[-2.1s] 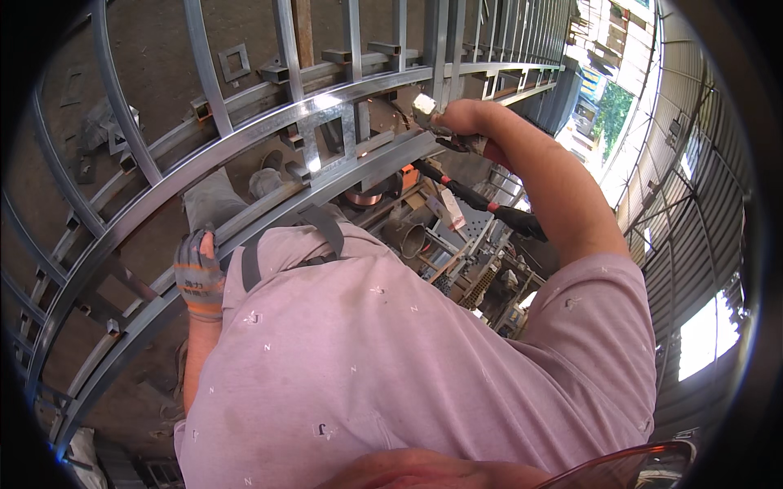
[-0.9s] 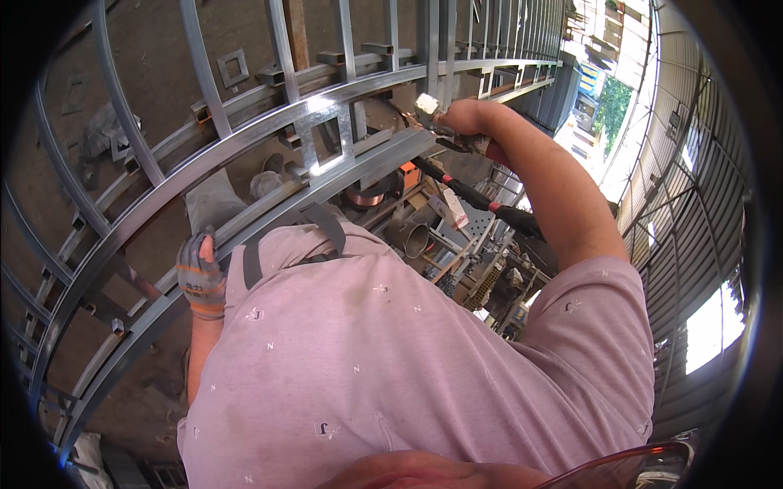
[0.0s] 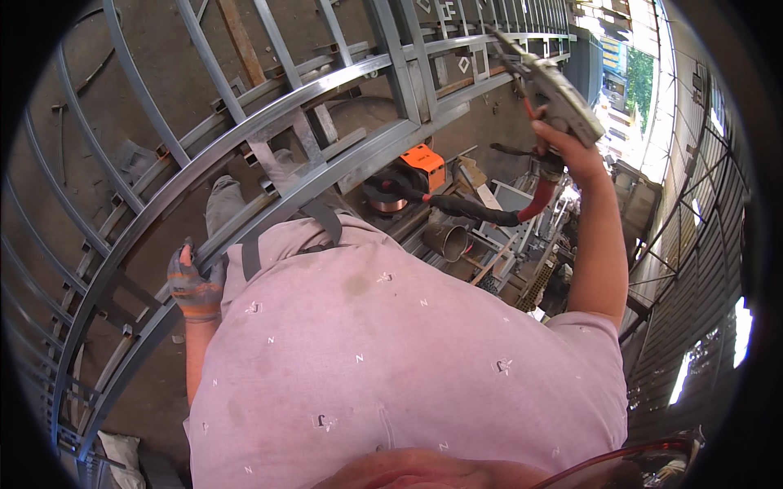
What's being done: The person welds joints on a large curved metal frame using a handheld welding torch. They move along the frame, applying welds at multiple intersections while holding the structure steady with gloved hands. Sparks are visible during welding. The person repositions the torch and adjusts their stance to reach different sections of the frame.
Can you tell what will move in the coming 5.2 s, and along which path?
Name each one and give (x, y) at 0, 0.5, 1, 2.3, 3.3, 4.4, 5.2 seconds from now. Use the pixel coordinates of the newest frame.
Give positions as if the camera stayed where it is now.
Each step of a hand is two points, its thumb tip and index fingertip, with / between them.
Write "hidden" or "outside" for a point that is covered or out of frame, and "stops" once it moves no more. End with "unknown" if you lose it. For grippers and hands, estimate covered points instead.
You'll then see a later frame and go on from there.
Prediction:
gray handheld welding torch: (560, 100) (607, 35) (432, 1) (389, 15) (393, 14) outside (347, 23)
left hand: (215, 257)/(189, 240) (152, 175)/(117, 173) (142, 164)/(109, 165) (144, 174)/(116, 172) (144, 172)/(115, 172) (149, 172)/(119, 172) (155, 166)/(124, 165)
right hand: (535, 126)/(536, 117) (592, 48)/(580, 31) (470, 28)/(453, 18) (429, 34)/(412, 29) (433, 33)/(395, 32) (423, 23)/(402, 17) (387, 44)/(363, 41)

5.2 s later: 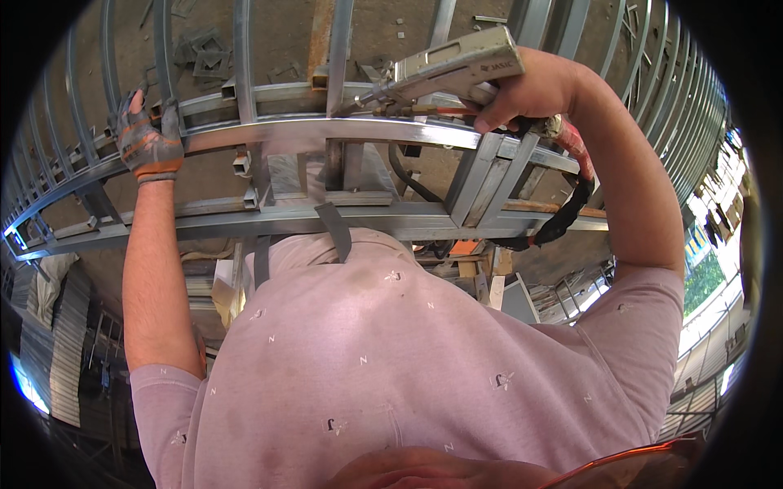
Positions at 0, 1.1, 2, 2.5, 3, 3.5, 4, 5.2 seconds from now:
gray handheld welding torch: (461, 66) (463, 69) (491, 63) (392, 47) (376, 52) (375, 52) (379, 53) (401, 57)
left hand: (172, 99)/(143, 84) (166, 102)/(140, 86) (167, 98)/(138, 86) (227, 41)/(243, 5) (241, 25)/(270, 1) stops
right hand: (485, 130)/(466, 101) (490, 131)/(469, 98) (496, 126)/(472, 97) (399, 113)/(405, 94) (401, 120)/(397, 100) (407, 121)/(395, 90) (411, 120)/(392, 84) (439, 125)/(413, 88)

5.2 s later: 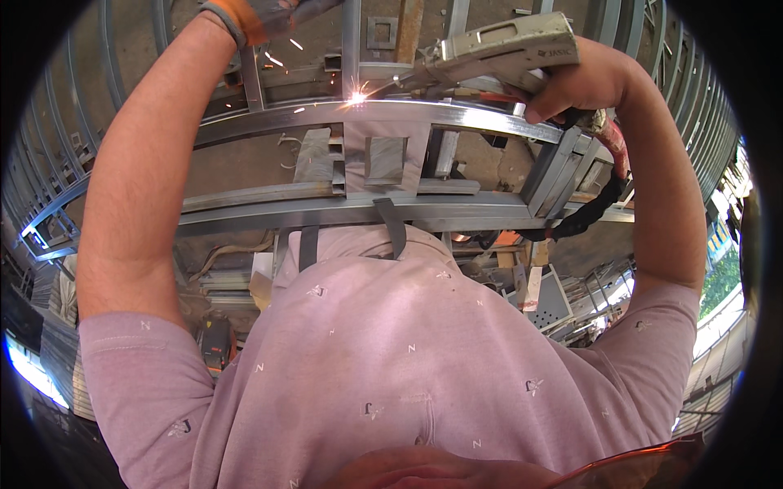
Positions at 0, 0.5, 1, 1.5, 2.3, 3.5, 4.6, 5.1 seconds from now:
gray handheld welding torch: (504, 51) (449, 38) (384, 32) (395, 34) (392, 36) (361, 17) (280, 45) (286, 44)
left hand: outside (261, 2)/outside (237, 5)/outside (243, 0)/outside outside (231, 7)/outside (165, 27)/(180, 1) (165, 27)/outside
right hand: (542, 121)/(513, 83) (482, 120)/(462, 87) (423, 104)/(411, 76) (432, 103)/(412, 67) (433, 101)/(411, 67) (407, 108)/(369, 60) (307, 104)/(310, 81) (317, 100)/(320, 80)

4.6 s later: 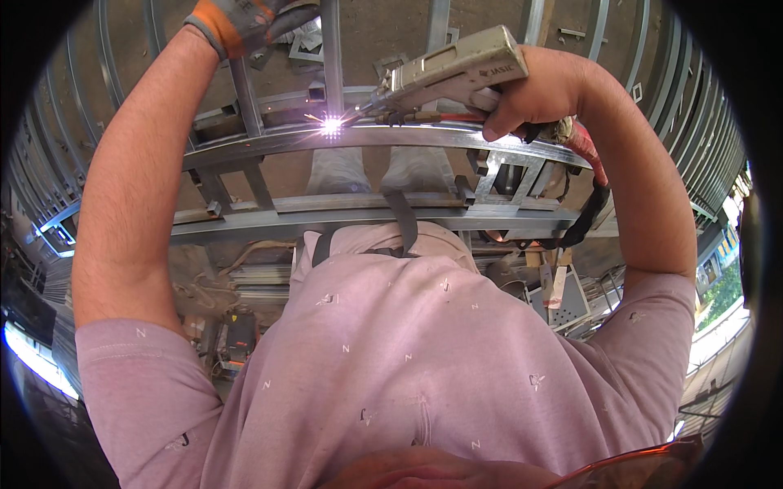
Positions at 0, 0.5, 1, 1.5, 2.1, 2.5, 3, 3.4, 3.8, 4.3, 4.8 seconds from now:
gray handheld welding torch: (461, 73) (463, 73) (470, 74) (504, 67) (367, 63) (375, 58) (371, 59) (374, 58) (381, 56) (393, 60) (318, 70)
left hand: (312, 5)/outside (312, 5)/outside (314, 6)/outside (316, 10)/outside (241, 21)/outside (244, 15)/outside (238, 11)/outside (237, 11)/outside (238, 10)/outside (245, 12)/outside (193, 39)/(205, 5)
right hand: (493, 138)/(481, 113) (497, 136)/(487, 114) (503, 133)/(496, 111) (530, 136)/(509, 101) (409, 133)/(398, 105) (411, 126)/(404, 99) (415, 126)/(395, 92) (419, 126)/(399, 93) (420, 123)/(408, 94) (433, 126)/(419, 96) (356, 151)/(339, 112)

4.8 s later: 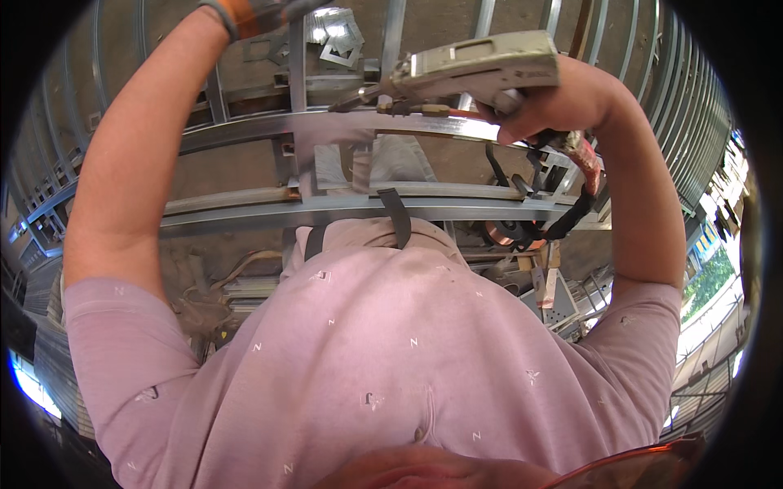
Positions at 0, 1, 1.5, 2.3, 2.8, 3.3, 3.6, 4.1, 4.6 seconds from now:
gray handheld welding torch: (480, 67) (419, 58) (425, 59) (446, 64) (372, 46) (341, 54) (337, 54) (339, 54) (343, 53)
left hand: outside outside outside (302, 1)/outside (229, 6)/outside (222, 7)/outside (220, 8)/outside stops
right hand: (509, 137)/(485, 105) (452, 121)/(435, 95) (456, 119)/(445, 96) (478, 122)/(463, 99) (412, 119)/(394, 86) (369, 114)/(361, 93) (367, 113)/(353, 91) (369, 112)/(359, 89) (374, 111)/(369, 91)

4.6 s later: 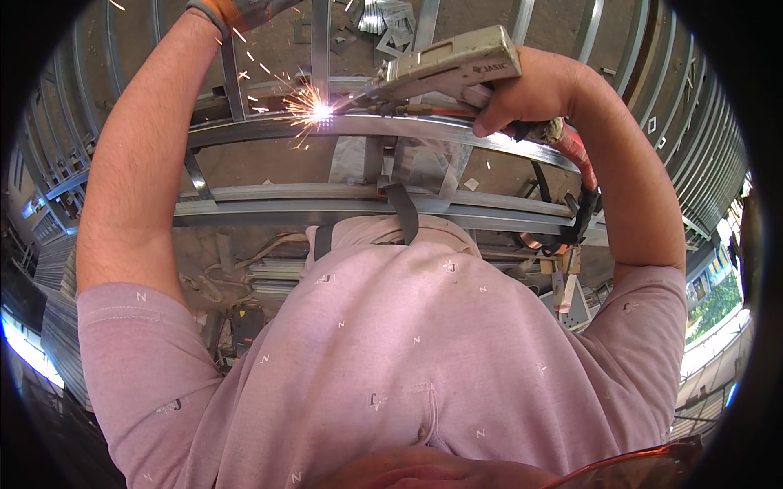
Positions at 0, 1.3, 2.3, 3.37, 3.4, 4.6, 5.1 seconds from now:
gray handheld welding torch: (454, 66) (351, 58) (351, 59) (376, 58) (375, 58) (254, 67) (257, 64)
left hand: outside (230, 8)/outside (228, 6)/outside (235, 6)/outside (233, 5)/outside (171, 30)/outside (169, 30)/(184, 1)
right hand: (482, 133)/(471, 108) (378, 135)/(372, 104) (382, 127)/(373, 97) (406, 124)/(395, 94) (405, 123)/(394, 94) (271, 132)/(275, 102) (275, 129)/(276, 101)

